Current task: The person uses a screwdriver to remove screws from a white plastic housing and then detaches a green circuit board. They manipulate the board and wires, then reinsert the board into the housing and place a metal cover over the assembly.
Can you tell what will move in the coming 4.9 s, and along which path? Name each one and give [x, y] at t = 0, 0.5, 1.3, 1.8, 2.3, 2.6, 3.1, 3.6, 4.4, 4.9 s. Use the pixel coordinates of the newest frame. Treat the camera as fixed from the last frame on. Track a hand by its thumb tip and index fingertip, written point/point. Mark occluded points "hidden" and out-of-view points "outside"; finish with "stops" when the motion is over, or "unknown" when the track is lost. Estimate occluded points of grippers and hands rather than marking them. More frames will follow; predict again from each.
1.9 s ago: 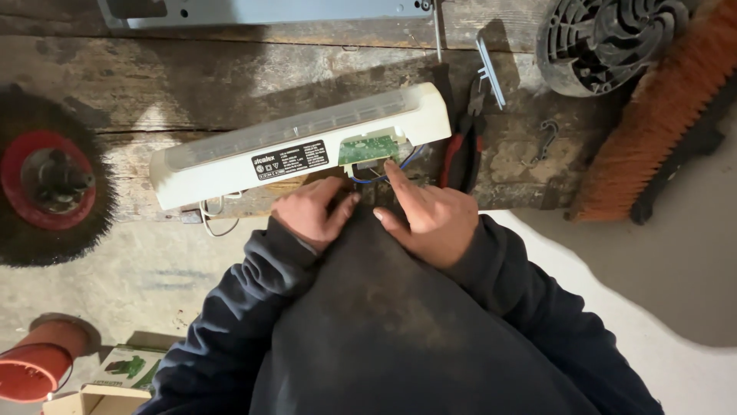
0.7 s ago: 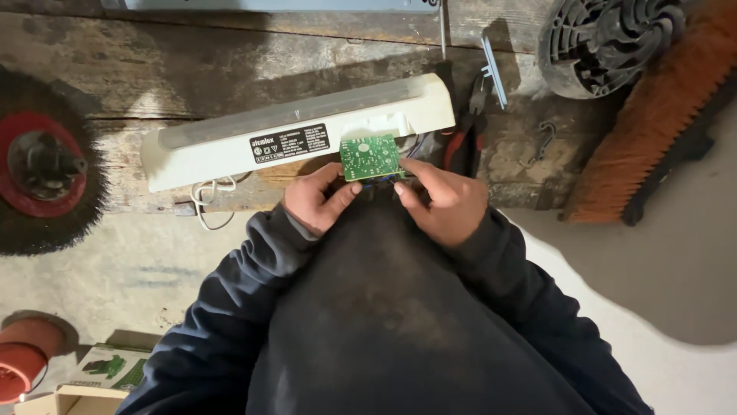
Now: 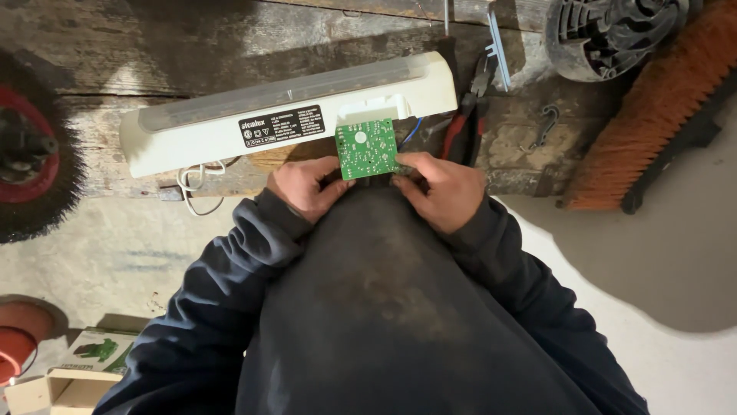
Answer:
green circuit board: [367, 150] [366, 151] [365, 150] [366, 151] [367, 150] [368, 149] [367, 149] [367, 148] [385, 137] [388, 120]
left hand: [352, 182]/[350, 166] [350, 185]/[349, 168] [350, 183]/[348, 171] [351, 183]/[348, 171] [353, 182]/[348, 171] [352, 182]/[349, 171] [352, 182]/[349, 171] [353, 182]/[349, 171] [366, 162]/[358, 156] [359, 131]/[363, 121]
right hand: [398, 180]/[400, 157] [394, 181]/[396, 174] [392, 180]/[391, 170] [393, 181]/[396, 172] [392, 182]/[400, 159] [392, 180]/[401, 159] [391, 180]/[400, 162] [393, 180]/[400, 162] [421, 155]/[428, 138] [421, 142]/[429, 127]

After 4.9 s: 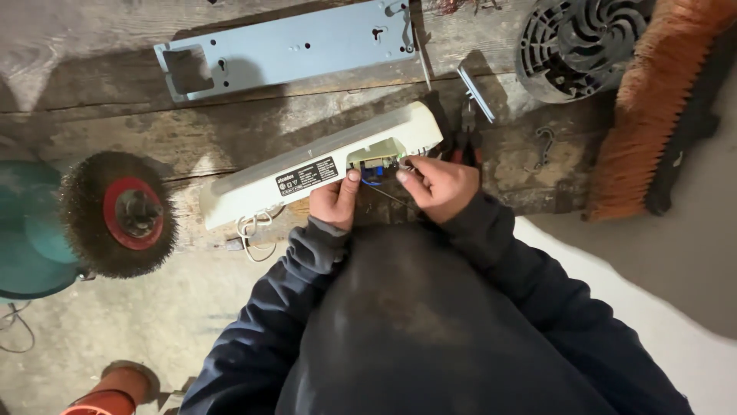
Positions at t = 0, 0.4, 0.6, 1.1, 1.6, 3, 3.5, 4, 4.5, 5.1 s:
white plastic lamp housing: [322, 165] [322, 165] [322, 165] [323, 165] [326, 168] [318, 155] [311, 161] [296, 167] [317, 185] [317, 185]
small gray plastic panel: [476, 93] [476, 93] [476, 93] [476, 93] [476, 93] [476, 93] [476, 93] [463, 87] [421, 109] [350, 121]
left hand: [354, 174]/[359, 166] [353, 195]/[350, 191] [348, 209]/[344, 199] [353, 179]/[348, 128] [347, 180]/[346, 128] [341, 139]/[357, 113] [305, 154]/[305, 136] [338, 194]/[344, 183] [328, 161]/[329, 142] [330, 137]/[344, 122]
right hand: [401, 174]/[407, 161] [394, 179]/[404, 157] [400, 181]/[405, 157] [404, 171]/[406, 159] [405, 160]/[403, 147] [411, 174]/[416, 132] [419, 145]/[428, 119] [473, 109]/[486, 90] [454, 118]/[462, 100] [413, 167]/[416, 147]

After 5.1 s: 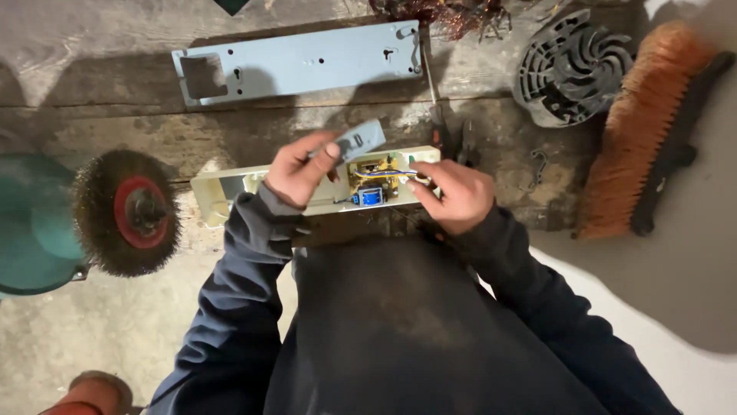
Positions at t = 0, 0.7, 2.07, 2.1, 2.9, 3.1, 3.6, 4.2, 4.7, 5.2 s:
green circuit board: [373, 182] [380, 195] [376, 191] [375, 191] [377, 199] stops
small gray plastic panel: [352, 142] [389, 153] [385, 147] [384, 147] [383, 165] [391, 171] [394, 172] [395, 172] [389, 174] [387, 171]
left hand: [334, 152]/[347, 140] [372, 156]/[384, 141] [371, 153]/[382, 137] [371, 153]/[382, 137] [366, 170]/[385, 157] [366, 178]/[388, 165] [368, 181]/[387, 169] [367, 180]/[391, 166] [366, 183]/[383, 171] [353, 185]/[379, 170]
right hand: [409, 181]/[412, 163] [410, 199]/[414, 183] [383, 219]/[376, 194] [383, 220]/[376, 195] [396, 223]/[379, 204] [395, 220]/[381, 202] [393, 217]/[382, 200] stops

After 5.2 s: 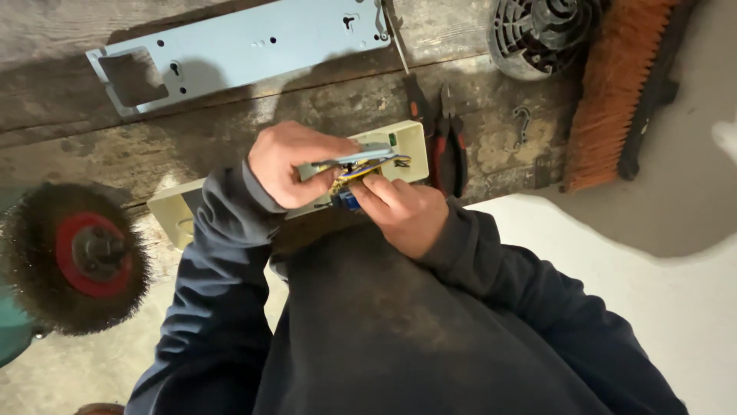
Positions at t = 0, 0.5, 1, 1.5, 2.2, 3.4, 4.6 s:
green circuit board: [356, 182] [354, 182] [353, 179] [353, 174] [354, 171] [337, 155] [337, 155]
small gray plastic panel: [360, 156] [364, 162] [359, 158] [361, 146] [360, 143] [355, 134] [351, 143]
left hand: [327, 173]/[352, 152] [331, 196]/[352, 152] [338, 192]/[351, 152] [331, 182]/[360, 142] [322, 182]/[354, 140] [332, 159]/[354, 149] [330, 159]/[325, 144]
right hand: [378, 206]/[355, 182] [376, 202]/[356, 181] [378, 202]/[355, 178] [378, 196]/[357, 174] [377, 192]/[354, 171] [405, 150]/[395, 136] [400, 149]/[389, 142]

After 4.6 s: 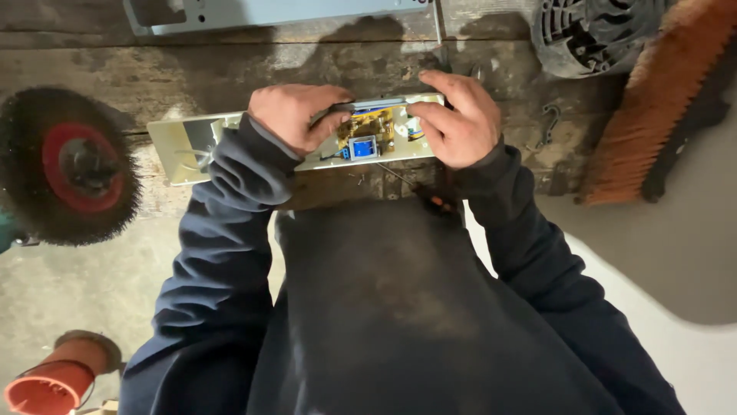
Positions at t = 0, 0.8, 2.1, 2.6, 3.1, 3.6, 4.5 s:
white plastic lamp housing: [299, 138] [302, 137] [247, 127] stops
small gray plastic panel: [371, 105] [371, 106] [356, 53] [333, 81] stops
long gray-blue metal cover: [276, 6] [276, 6] [276, 6] outside outside [309, 119] [294, 136]
left hand: [349, 115]/[347, 98] [340, 120]/[338, 96] [226, 219]/[199, 183] [245, 212]/[234, 183] [219, 204]/[213, 172] [161, 203]/[150, 180] [185, 195]/[151, 165]
right hand: [424, 117]/[415, 107] [451, 137]/[448, 124] [348, 73]/[340, 39] [289, 1]/outside outside [355, 159]/[333, 84] [331, 162]/[302, 101]

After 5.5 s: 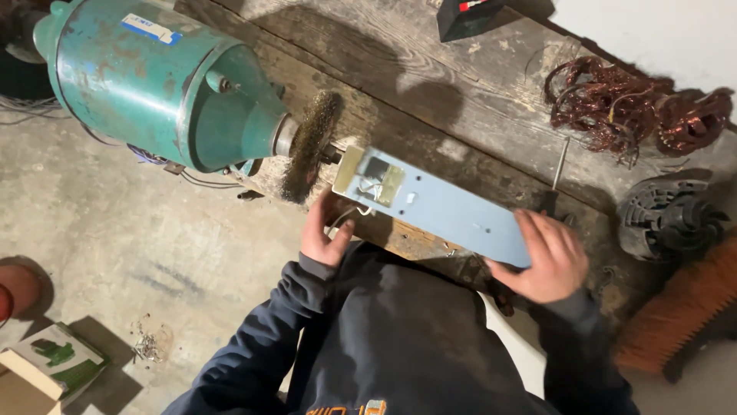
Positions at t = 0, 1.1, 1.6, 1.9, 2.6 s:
long gray-blue metal cover: [455, 216] [424, 262] [404, 271] [403, 280] [416, 284]
white power cord: [348, 214] [332, 223] [312, 252] [326, 252] [341, 244]
left hand: [348, 223]/[331, 189] [340, 226]/[325, 210] [311, 273]/[312, 263] [320, 269]/[320, 254] [314, 295]/[324, 244]
right hand: [491, 253]/[521, 211] [478, 289]/[497, 247] [463, 284]/[471, 241] [461, 286]/[471, 246] [475, 289]/[494, 255]

